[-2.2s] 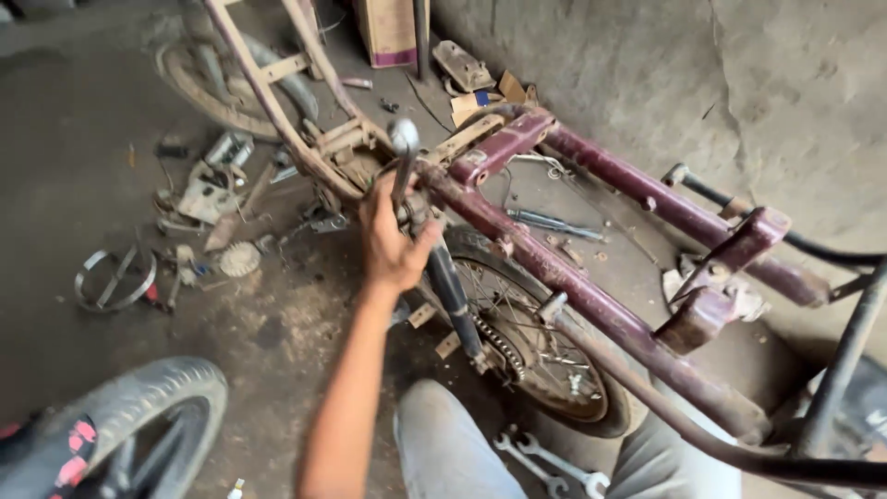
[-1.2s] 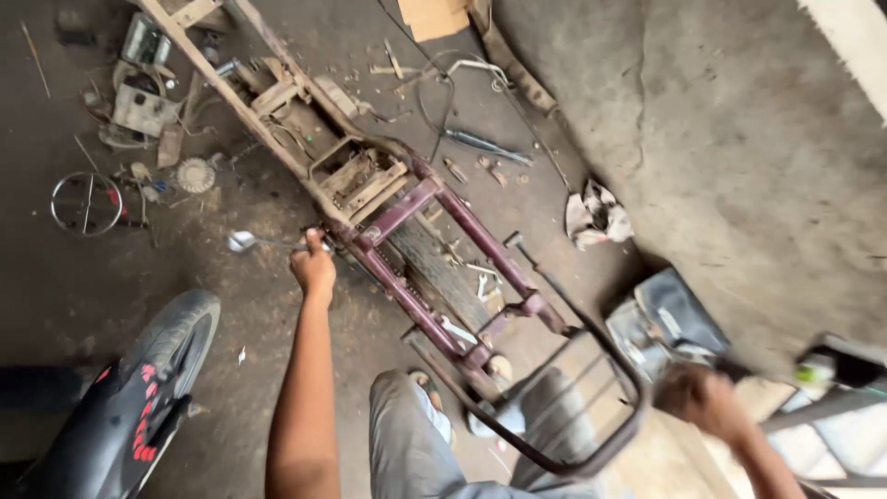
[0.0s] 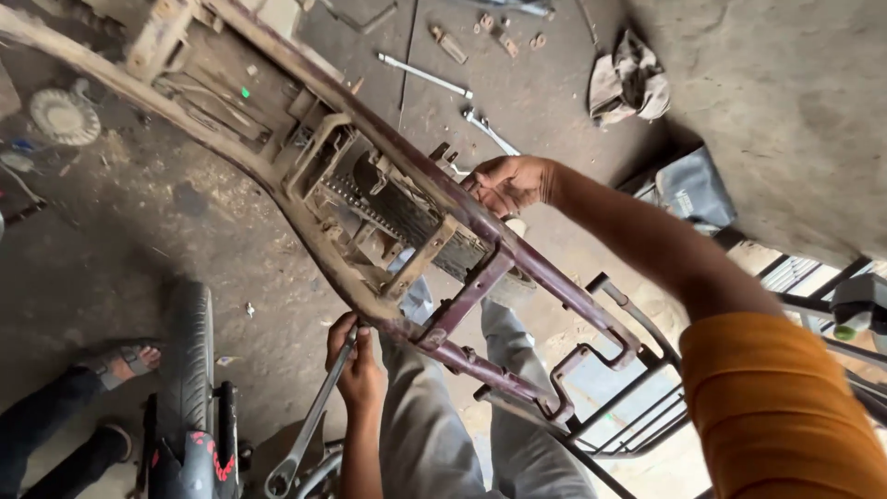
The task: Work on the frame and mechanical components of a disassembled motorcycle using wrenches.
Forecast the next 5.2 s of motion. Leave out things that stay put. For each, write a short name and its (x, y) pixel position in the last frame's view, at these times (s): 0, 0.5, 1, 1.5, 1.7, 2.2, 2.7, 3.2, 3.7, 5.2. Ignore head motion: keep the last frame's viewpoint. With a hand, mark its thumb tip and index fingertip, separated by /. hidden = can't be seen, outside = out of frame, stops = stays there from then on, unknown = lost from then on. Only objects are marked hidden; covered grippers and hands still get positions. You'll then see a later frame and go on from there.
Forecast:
long silver ring wrench: (317, 409) (322, 410) (312, 427) (344, 391) (304, 401) (250, 287) (300, 248) (308, 251) (309, 261) (293, 281)
maroon motorcycle frame: (467, 297) (476, 319) (491, 298) (500, 264) (492, 255) (431, 260) stops
left hand: (365, 329)/(358, 316) (364, 347)/(352, 339) (372, 331)/(352, 311) (365, 326)/(355, 311) (351, 321)/(353, 311) (344, 315)/(345, 308) (351, 299)/(350, 296) (354, 298)/(360, 286) (358, 287)/(368, 296) (348, 311)/(361, 325)
right hand: (477, 176)/(460, 200) (477, 207)/(454, 220) (485, 194)/(459, 188) (489, 175)/(468, 172) (477, 153)/(463, 152) (422, 432)/(424, 420) (396, 284)/(386, 288) (379, 338)/(385, 341) (379, 360)/(381, 359) (371, 303)/(378, 301)

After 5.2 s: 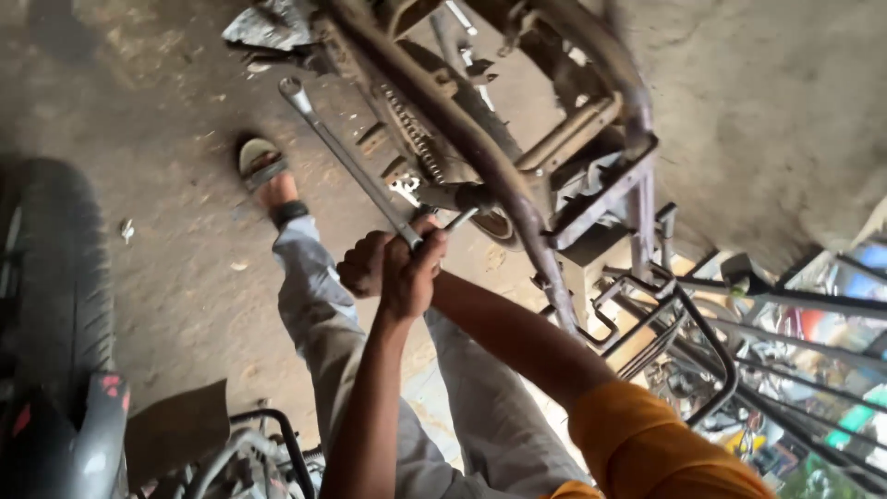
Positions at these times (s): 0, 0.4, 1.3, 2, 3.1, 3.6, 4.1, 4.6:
long silver ring wrench: (355, 171) (354, 173) (322, 208) (301, 220) (301, 213) (300, 200) (326, 191) (322, 208)
long steel bolt: (455, 223) (456, 225) (446, 251) (443, 244) (451, 230) (448, 224) (450, 218) (457, 230)
black shock absorber: (457, 195) (457, 195) (457, 195) (457, 195) (457, 195) (465, 164) (472, 172) (472, 172)
left hand: (441, 228)/(440, 249) (439, 239)/(435, 258) (418, 274)/(414, 296) (406, 281)/(403, 303) (403, 270)/(402, 290) (404, 265)/(396, 290) (406, 255)/(396, 280) (411, 268)/(401, 293)
right hand: (428, 226)/(433, 226) (404, 221)/(410, 222) (401, 234)/(406, 231) (386, 237)/(406, 240) (395, 261)/(399, 257) (456, 188)/(472, 169) (409, 300)/(409, 299) (438, 206)/(431, 219)

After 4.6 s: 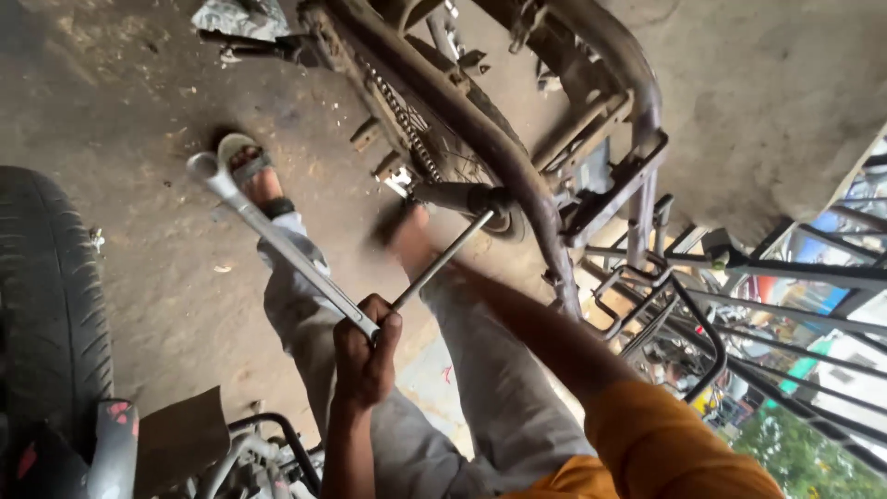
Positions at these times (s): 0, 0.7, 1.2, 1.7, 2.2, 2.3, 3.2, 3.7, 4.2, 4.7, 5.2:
long silver ring wrench: (291, 254) (264, 273) (257, 289) (272, 286) (422, 300) (519, 309) (626, 250) (635, 145) (642, 107) (657, 93) (644, 104)
long steel bolt: (439, 262) (437, 269) (428, 287) (432, 267) (448, 271) (442, 270) (333, 329) (362, 347) (406, 280) (435, 267) (432, 274)
maroon motorcycle frame: (614, 197) (614, 197) (614, 197) (614, 197) (614, 197) (614, 197) (614, 197) (617, 245) (622, 227) (621, 219) (609, 221)
black shock absorber: (457, 197) (459, 205) (453, 218) (454, 212) stops
left hand: (393, 309)/(385, 332) (383, 326)/(378, 345) (376, 329)/(370, 350) (383, 332)/(382, 332) (439, 364)/(409, 321) (437, 347)/(409, 313) (355, 339)/(332, 360) (378, 335)/(355, 356) (388, 311)/(380, 315) (404, 310)/(399, 313) (409, 313)/(400, 318)
right hand: (420, 215)/(413, 229) (417, 254)/(417, 265) (380, 275)/(388, 277) (421, 327)/(417, 321) (455, 337)/(453, 322) (528, 335)/(531, 319) (616, 269)/(613, 287) (648, 158)/(633, 182) (639, 145)/(626, 149) (641, 123)/(635, 125) (624, 131)/(616, 137)

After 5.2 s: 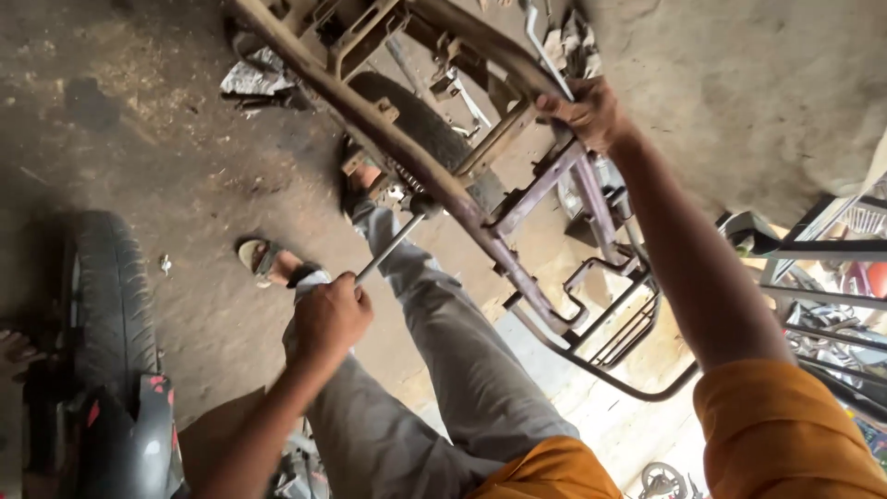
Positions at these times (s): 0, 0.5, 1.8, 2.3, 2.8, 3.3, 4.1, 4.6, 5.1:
long silver ring wrench: (557, 76) (558, 68) (561, 67) (564, 72) (562, 73) (565, 77) (578, 62) (589, 49) (566, 187)
maroon motorcycle frame: (539, 190) (531, 177) (534, 179) (535, 186) (533, 189) (533, 193) (542, 176) (543, 177) (562, 207)
left hand: (364, 288)/(354, 293) (329, 271)/(333, 282) (358, 288)/(348, 287) (344, 281)/(337, 284) (361, 297)/(339, 299) (348, 312)/(334, 313) (364, 250)/(365, 258) (375, 287)/(361, 283) (369, 284)/(353, 287)
right hand: (538, 103)/(544, 112) (538, 90)/(548, 105) (543, 91)/(556, 109) (544, 98)/(559, 115) (543, 99)/(553, 114) (544, 101)/(557, 120) (555, 84)/(568, 103) (580, 78)/(588, 94) (577, 202)/(576, 212)

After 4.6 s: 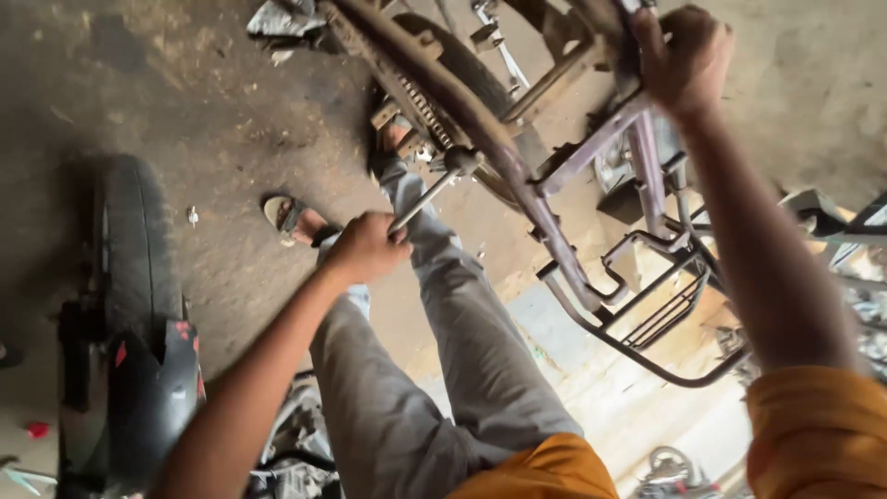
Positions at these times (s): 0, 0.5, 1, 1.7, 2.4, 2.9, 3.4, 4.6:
long silver ring wrench: (647, 8) (613, 158) (625, 195) hidden hidden hidden hidden hidden
long steel bolt: (414, 209) (422, 224) (406, 227) (415, 225) (362, 276) (350, 217) (317, 250) (353, 239)
maroon motorcycle frame: (593, 144) (505, 61) stops
left hand: (406, 257)/(391, 253) (402, 253)/(386, 256) (384, 255)/(369, 256) (396, 252)/(376, 254) (327, 310)/(322, 326) (337, 278)/(336, 299) (338, 286)/(340, 286) (364, 271)/(364, 269)
right hand: (635, 41)/(641, 59) (623, 174)/(621, 185) (630, 187)/(636, 194) (468, 313)/(471, 306) (371, 280)/(370, 270) (389, 217)/(367, 223) (336, 178)/(335, 177) (263, 129)/(246, 119)

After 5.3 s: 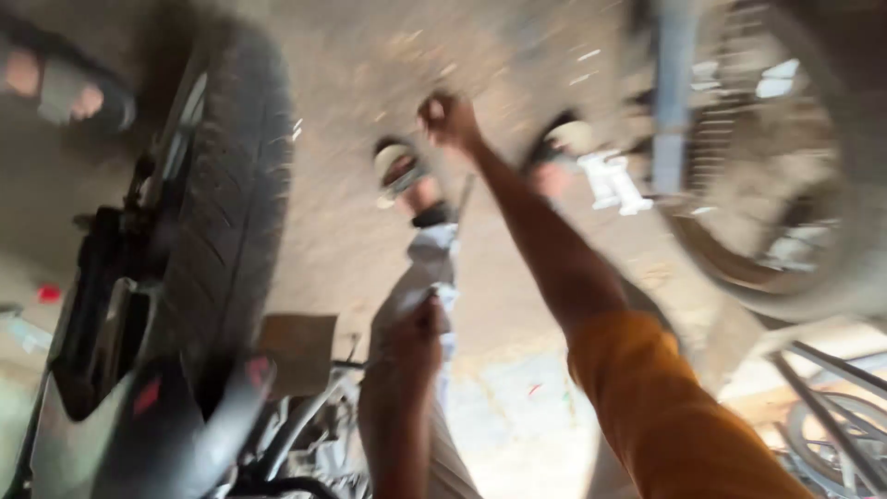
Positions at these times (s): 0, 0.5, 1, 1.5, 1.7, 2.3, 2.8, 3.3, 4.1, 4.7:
long steel bolt: (452, 238) (531, 467) outside outside outside outside outside outside outside outside
small metal washer: (435, 108) (676, 468) outside outside outside outside hidden hidden hidden hidden
left hand: (434, 311)/(433, 340) outside outside outside outside outside outside outside outside outside
right hand: (429, 126)/(429, 120) (713, 476)/(689, 455) outside outside outside outside outside outside outside outside

